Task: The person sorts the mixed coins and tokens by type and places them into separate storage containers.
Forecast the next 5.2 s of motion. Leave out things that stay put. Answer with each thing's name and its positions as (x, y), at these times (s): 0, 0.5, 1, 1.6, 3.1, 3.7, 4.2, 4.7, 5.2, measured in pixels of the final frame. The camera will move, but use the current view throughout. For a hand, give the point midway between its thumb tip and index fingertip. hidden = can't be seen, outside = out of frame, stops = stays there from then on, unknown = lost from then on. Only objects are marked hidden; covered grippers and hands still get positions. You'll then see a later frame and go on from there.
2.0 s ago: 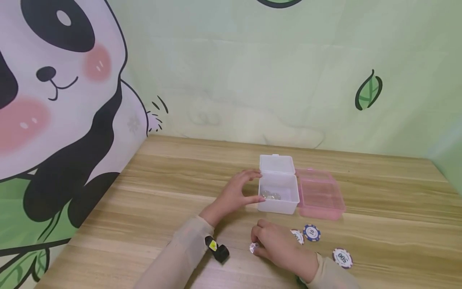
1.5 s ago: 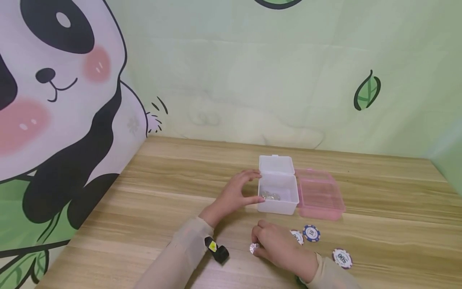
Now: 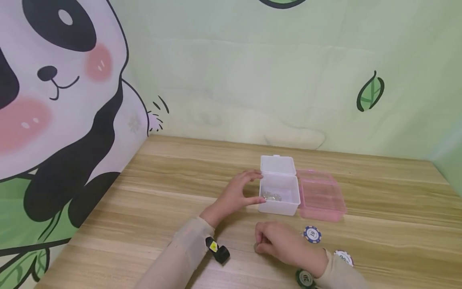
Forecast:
left hand: (259, 185) (259, 185) (259, 185) (259, 185) (259, 185) (259, 185) (259, 186) (266, 187) (289, 213)
right hand: (253, 238) (259, 226) (265, 208) (267, 187) (266, 190) (267, 188) (271, 189) (289, 184) (313, 186)

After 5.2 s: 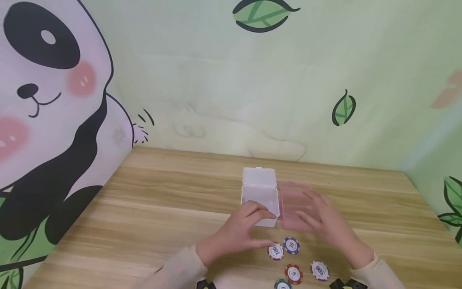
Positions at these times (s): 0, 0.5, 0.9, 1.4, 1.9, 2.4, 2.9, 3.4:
left hand: (268, 224) (275, 238) (273, 240) stops
right hand: (292, 196) (305, 201) (306, 204) stops

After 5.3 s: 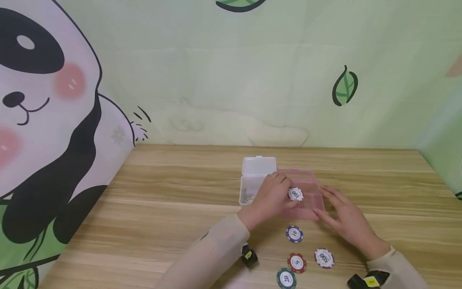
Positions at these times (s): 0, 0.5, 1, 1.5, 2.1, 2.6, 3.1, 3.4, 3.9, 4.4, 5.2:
blue 10 poker chip: (295, 234) (295, 234) (295, 234) (295, 234) (295, 234) (295, 234) (294, 233) (295, 233) (294, 232) (298, 233) (298, 213)
left hand: (286, 191) (287, 190) (287, 190) (288, 201) (289, 219) (287, 225) (287, 227) (287, 227) (287, 226) (289, 227) (289, 208)

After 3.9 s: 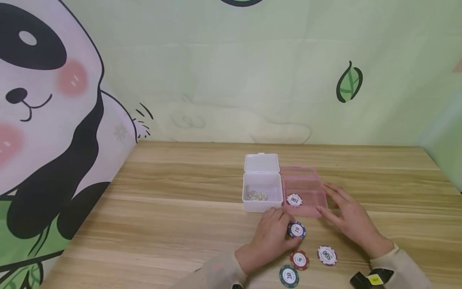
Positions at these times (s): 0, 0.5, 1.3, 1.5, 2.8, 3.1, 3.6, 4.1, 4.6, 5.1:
blue 10 poker chip: (297, 230) (300, 231) (300, 210) (299, 203) (302, 194) (304, 203) stops
left hand: (289, 224) (292, 225) (292, 205) (289, 200) (293, 188) (294, 189) (294, 188) (291, 191) (291, 202) (292, 216)

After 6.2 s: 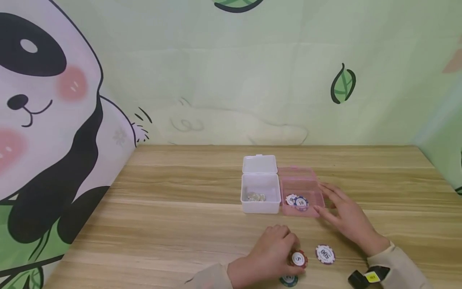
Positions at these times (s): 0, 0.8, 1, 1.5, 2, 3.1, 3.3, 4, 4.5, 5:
red 5 poker chip: (298, 258) (299, 258) (298, 258) (298, 255) (295, 244) (293, 217) (295, 209) (298, 192) stops
left hand: (292, 252) (292, 250) (292, 250) (291, 246) (289, 237) (288, 211) (287, 204) (290, 188) stops

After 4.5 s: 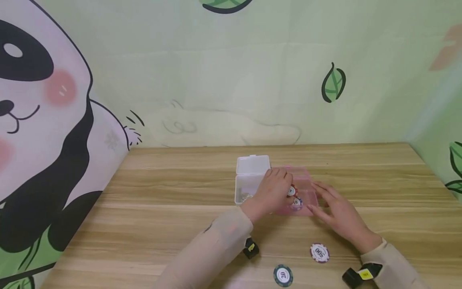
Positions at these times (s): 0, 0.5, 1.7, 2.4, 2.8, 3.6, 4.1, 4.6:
left hand: (284, 186) (284, 184) (291, 201) (306, 230) (309, 239) (310, 244) stops

